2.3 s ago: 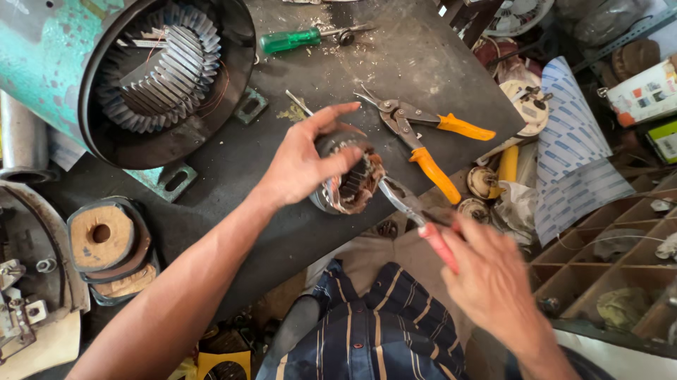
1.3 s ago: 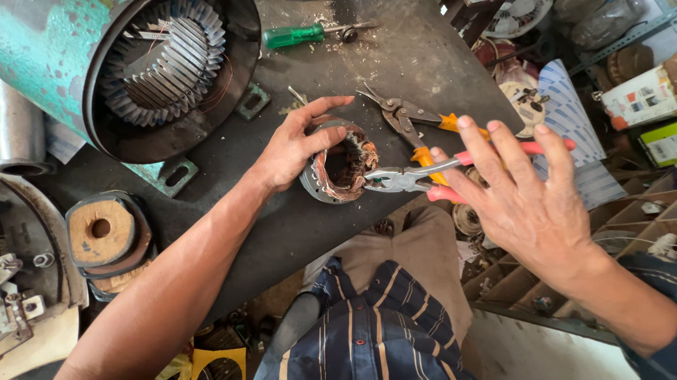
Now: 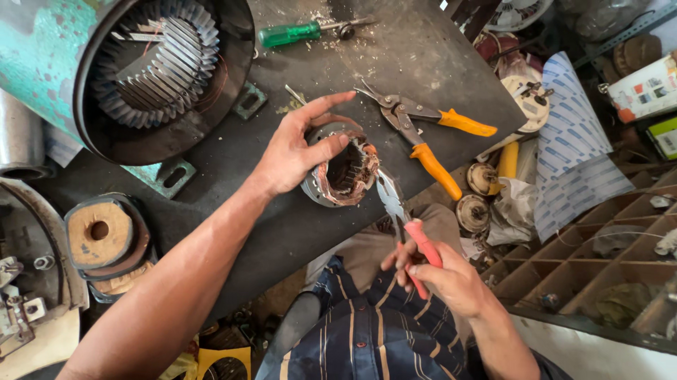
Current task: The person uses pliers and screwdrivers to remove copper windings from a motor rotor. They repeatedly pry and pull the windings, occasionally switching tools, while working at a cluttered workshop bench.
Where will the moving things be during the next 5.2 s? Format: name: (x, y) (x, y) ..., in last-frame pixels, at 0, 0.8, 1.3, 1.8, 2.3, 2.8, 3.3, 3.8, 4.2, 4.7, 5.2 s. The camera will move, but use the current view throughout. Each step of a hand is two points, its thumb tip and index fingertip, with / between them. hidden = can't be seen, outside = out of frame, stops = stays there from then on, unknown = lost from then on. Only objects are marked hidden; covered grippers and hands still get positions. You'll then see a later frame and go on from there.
small motor core with copper windings: (341, 166) (349, 182) (337, 195) (340, 196) (341, 200) (340, 201) (341, 206) (340, 202) stops
red-handled pliers: (406, 230) (402, 274) (388, 280) (379, 282) (373, 284) (372, 289) (367, 282) (379, 291) (374, 298) (373, 300) (360, 293)
left hand: (346, 144)/(353, 96) (365, 183)/(386, 133) (357, 200)/(385, 154) (366, 202)/(379, 146) (365, 200)/(378, 157) (363, 198)/(375, 161) (366, 205)/(380, 161) (368, 202)/(377, 157) (365, 199)/(378, 155) stops
right hand: (417, 271)/(402, 263) (440, 317)/(399, 299) (432, 319)/(395, 310) (418, 325)/(387, 313) (399, 320)/(335, 301) (392, 317)/(338, 318) (374, 320)/(346, 297) (409, 333)/(354, 302) (415, 340)/(346, 319) (416, 343)/(346, 326) (403, 346)/(327, 311)

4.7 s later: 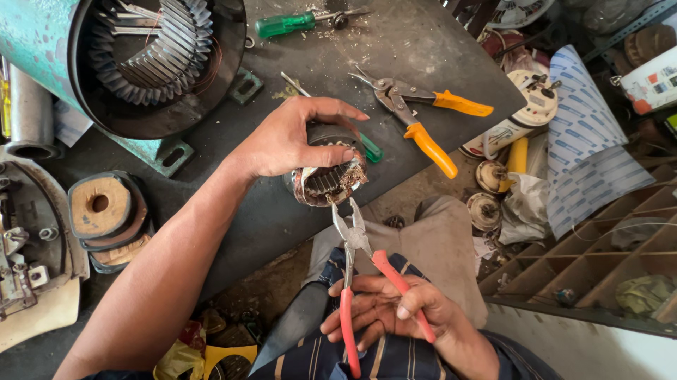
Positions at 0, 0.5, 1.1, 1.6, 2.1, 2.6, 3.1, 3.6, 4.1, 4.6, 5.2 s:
red-handled pliers: (363, 267) (350, 261) (346, 263) (334, 257) (340, 261) (339, 255) (354, 256) (345, 257) (339, 259) (355, 259) (364, 261)
left hand: (351, 161)/(364, 121) (351, 159)/(363, 119) (351, 163)/(365, 120) (349, 161)/(363, 117) (349, 160)/(364, 114) (348, 158)/(364, 116) (348, 155)/(362, 111) (350, 162)/(364, 116) (350, 161)/(363, 116) (347, 166)/(374, 113) (354, 186)/(381, 133)
right hand: (406, 306)/(337, 295) (392, 310)/(319, 281) (385, 310)/(319, 261) (373, 308)/(317, 242) (378, 307)/(327, 243) (383, 304)/(319, 238) (382, 299)/(328, 240) (370, 302)/(311, 260) (364, 314)/(302, 272) (373, 303)/(331, 289) (382, 299)/(344, 283)

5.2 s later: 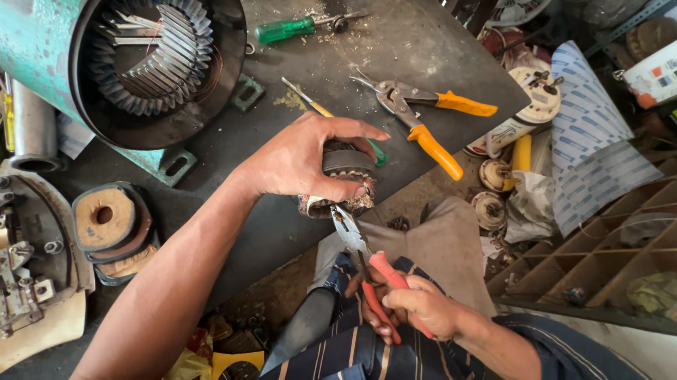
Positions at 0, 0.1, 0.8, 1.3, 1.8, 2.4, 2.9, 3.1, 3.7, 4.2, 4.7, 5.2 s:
small motor core with copper windings: (340, 182) (340, 181) (329, 171) (328, 170) (333, 173) (334, 182) (338, 187) (341, 192) (338, 189) (338, 187) (335, 185) (336, 190)
red-handled pliers: (370, 267) (371, 267) (385, 270) (386, 268) (394, 265) (408, 270) (414, 268) (407, 281) (390, 275) (374, 272) stops
left hand: (359, 192)/(385, 137) (358, 190)/(381, 137) (351, 166)/(369, 125) (349, 165)/(367, 124) (350, 150)/(371, 116) (335, 164)/(371, 134) (360, 176)/(381, 147) (364, 192)/(388, 162) (355, 178)/(385, 155) (354, 179)/(386, 153) (350, 169)/(382, 143) (358, 185)/(392, 139)
right hand: (390, 305)/(351, 290) (389, 302)/(352, 287) (426, 309)/(365, 284) (420, 293)/(374, 292) (417, 297)/(381, 269) (419, 291)/(390, 273) (429, 313)/(402, 267) (438, 326)/(395, 295) (440, 311)/(382, 288) (409, 311)/(355, 278) (380, 301)/(344, 290) (391, 307)/(367, 294)

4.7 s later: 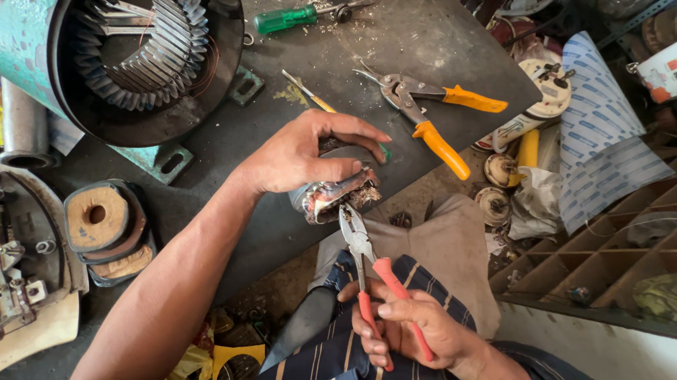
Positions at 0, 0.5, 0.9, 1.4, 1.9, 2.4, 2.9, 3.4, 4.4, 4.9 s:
small motor core with copper windings: (336, 187) (337, 193) (337, 200) (331, 213) (331, 200) (321, 177) (328, 178) (327, 167) (306, 151) (305, 146)
red-handled pliers: (371, 272) (372, 272) (372, 265) (378, 267) (381, 273) (402, 279) (404, 260) (404, 169) (377, 106) (377, 106)
long green-handled screwdriver with yellow sleeve: (327, 108) (327, 108) (327, 108) (327, 108) (327, 108) (327, 108) (327, 108) (327, 108) (338, 110) (425, 178)
left hand: (352, 170)/(386, 143) (360, 188)/(397, 140) (354, 188)/(403, 140) (352, 197)/(391, 148) (352, 184)/(380, 140) (333, 130)/(354, 114) (340, 136)/(356, 116) (328, 115)/(346, 114) (302, 106)/(323, 89) (300, 102)/(321, 88)
right hand: (382, 307)/(345, 294) (392, 311)/(368, 297) (365, 268)/(356, 262) (362, 247)/(360, 233) (394, 303)/(375, 283) (433, 315)/(398, 286) (437, 292)/(409, 258) (418, 203)/(425, 154) (383, 154)/(378, 120) (525, 222)/(507, 203)

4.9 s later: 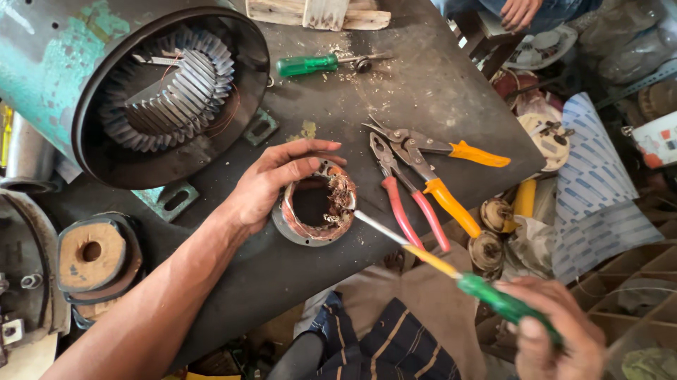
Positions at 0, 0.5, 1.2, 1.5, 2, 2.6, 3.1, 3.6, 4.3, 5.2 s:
small motor core with copper windings: (315, 205) (317, 206) (314, 203) (314, 203) (318, 207) (338, 222) (342, 226) (335, 210) (320, 169) (327, 172)
long green-handled screwdriver with yellow sleeve: (435, 263) (402, 253) (362, 257) (377, 266) (430, 265) (444, 262) (398, 216) (364, 177) (359, 184) (392, 257)
left hand: (316, 163)/(337, 148) (319, 165)/(339, 149) (317, 162)/(333, 145) (313, 162)/(334, 143) (320, 182)/(345, 145) (349, 217)/(363, 155) (350, 216)/(352, 151) (330, 173)/(337, 131) (302, 143)/(293, 114) (314, 150)/(310, 124)
right hand: (530, 317)/(512, 290) (460, 310)/(462, 278) (368, 309)/(376, 285) (394, 304)/(391, 286) (460, 300)/(472, 272) (471, 294)/(485, 267) (429, 247)/(428, 220) (396, 215)/(384, 191) (379, 223)/(378, 204) (431, 291)/(435, 264)

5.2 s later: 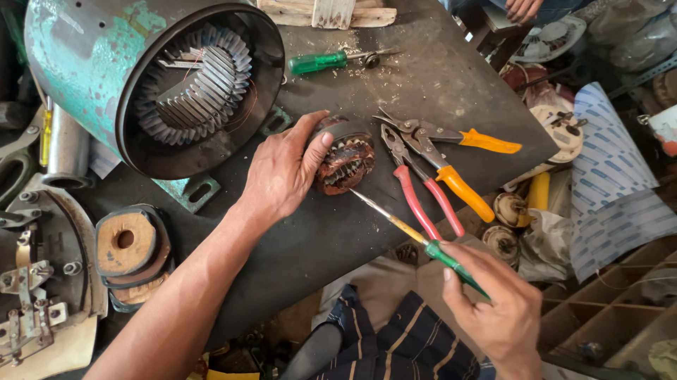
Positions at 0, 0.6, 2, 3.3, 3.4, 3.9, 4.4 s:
long green-handled screwdriver with yellow sleeve: (409, 231) (435, 219) (401, 212) (373, 191) (385, 202) (438, 237) (418, 236)
left hand: (330, 134)/(325, 112) (321, 123)/(320, 108) (346, 147)/(347, 108) (345, 140)/(341, 95) (346, 141)/(337, 98) (330, 137)/(324, 113) (348, 175)/(325, 89)
right hand: (448, 269)/(451, 242) (473, 256)/(478, 234) (443, 243)/(434, 220) (399, 233)/(389, 202) (408, 245)/(402, 214) (464, 271)/(463, 247) (439, 272)/(439, 246)

